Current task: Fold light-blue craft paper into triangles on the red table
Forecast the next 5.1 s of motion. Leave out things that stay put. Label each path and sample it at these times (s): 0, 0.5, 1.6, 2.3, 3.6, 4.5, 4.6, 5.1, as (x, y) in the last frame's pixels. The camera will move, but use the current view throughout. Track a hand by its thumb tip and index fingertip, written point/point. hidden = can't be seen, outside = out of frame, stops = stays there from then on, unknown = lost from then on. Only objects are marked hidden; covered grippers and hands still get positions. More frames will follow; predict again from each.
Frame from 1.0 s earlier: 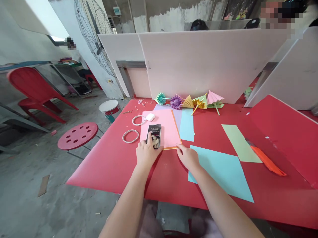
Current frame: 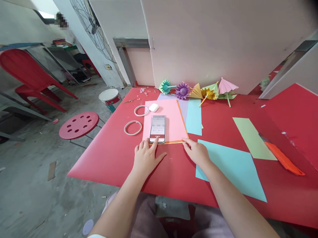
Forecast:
light-blue craft paper sheet: (231, 169) (231, 169) (220, 191) (206, 148) (217, 148) (208, 144) (204, 143) (198, 148)
left hand: (164, 152)/(158, 137) (163, 145)/(155, 132) (166, 133)/(157, 120) (182, 142)/(179, 131) (195, 161)/(186, 144) (179, 148)/(166, 133) (176, 147)/(168, 135) (172, 146)/(171, 140)
right hand: (185, 143)/(182, 140) (185, 144)/(182, 140) (230, 217)/(218, 201) (226, 149)/(220, 147) (235, 151)/(228, 148) (216, 158)/(215, 167) (222, 157)/(220, 164) (236, 157)/(231, 153)

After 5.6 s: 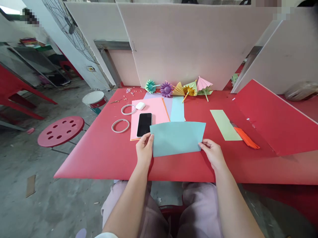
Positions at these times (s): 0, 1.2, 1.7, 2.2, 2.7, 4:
light-blue craft paper sheet: (177, 138) (195, 158) (193, 157) (193, 159) (193, 158) (187, 164)
left hand: (153, 135)/(153, 134) (183, 160)/(187, 152) (168, 145)/(168, 148) (166, 146)/(166, 148) (166, 146)/(159, 135) (162, 142)/(163, 138)
right hand: (199, 143)/(199, 142) (214, 172)/(210, 169) (223, 160)/(224, 159) (223, 162)/(224, 162) (222, 161)/(224, 161) (217, 160)/(217, 161)

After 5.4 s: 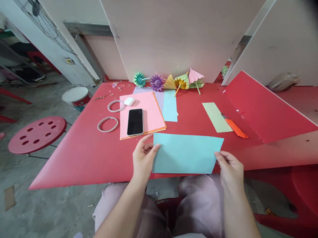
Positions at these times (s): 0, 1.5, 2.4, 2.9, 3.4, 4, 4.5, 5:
left hand: (159, 144)/(152, 135) (157, 144)/(151, 136) (155, 143)/(151, 140) (156, 144)/(152, 140) (156, 144)/(153, 141) (157, 144)/(153, 143) (157, 144)/(154, 143) (157, 143)/(149, 135)

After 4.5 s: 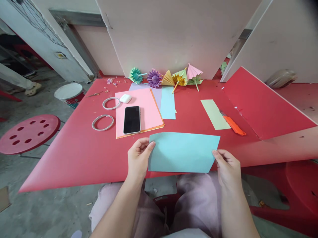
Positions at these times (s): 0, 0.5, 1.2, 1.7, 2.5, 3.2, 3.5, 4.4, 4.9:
light-blue craft paper sheet: (182, 152) (182, 151) (186, 151) (184, 152) (175, 145) stops
left hand: (154, 143)/(151, 142) (154, 142)/(146, 133) (154, 145)/(145, 134) (154, 144)/(147, 138) (152, 136)/(156, 134) (156, 139)/(159, 137) (155, 140)/(159, 137) (154, 142)/(160, 134) (164, 141)/(163, 133)
right hand: (213, 151)/(213, 153) (213, 151)/(213, 151) (216, 152)/(217, 152) (214, 151)/(214, 151) (198, 135)/(199, 139) (195, 135)/(196, 138) (195, 135)/(196, 137) (195, 134)/(197, 129) (172, 141)/(169, 134)

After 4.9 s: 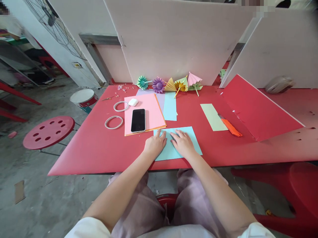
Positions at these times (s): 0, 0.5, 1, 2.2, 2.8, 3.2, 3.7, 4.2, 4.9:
left hand: (166, 139)/(165, 132) (169, 139)/(170, 135) (167, 157)/(172, 134) (151, 163)/(162, 138) (173, 143)/(177, 132) (178, 144)/(180, 133) (183, 148)/(180, 135) (184, 150)/(181, 134) (172, 143)/(171, 132)
right hand: (173, 139)/(170, 133) (171, 140)/(171, 133) (171, 159)/(170, 132) (171, 162)/(170, 132) (171, 161)/(170, 134) (178, 158)/(177, 136) (198, 156)/(192, 135) (178, 138)/(175, 129) (175, 140)/(175, 130)

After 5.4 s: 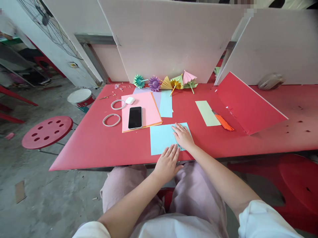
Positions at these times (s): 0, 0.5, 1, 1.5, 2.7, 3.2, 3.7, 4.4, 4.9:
light-blue craft paper sheet: (170, 138) (171, 138) (171, 138) (171, 139) (172, 138) (173, 148) (176, 149) (173, 159) (178, 156)
left hand: (184, 166)/(181, 149) (185, 167)/(182, 150) (183, 166)/(180, 150) (182, 167)/(180, 150) (171, 165)/(172, 153) (172, 164)/(178, 162) (176, 154)/(181, 155) (177, 154)/(183, 155) (172, 152)/(174, 153)
right hand: (174, 132)/(172, 126) (188, 143)/(179, 140) (187, 157)/(182, 152) (196, 154)/(190, 150) (201, 151)/(194, 149) (198, 158)/(193, 152) (192, 154)/(187, 155) (189, 156)/(185, 157) (194, 151)/(189, 153)

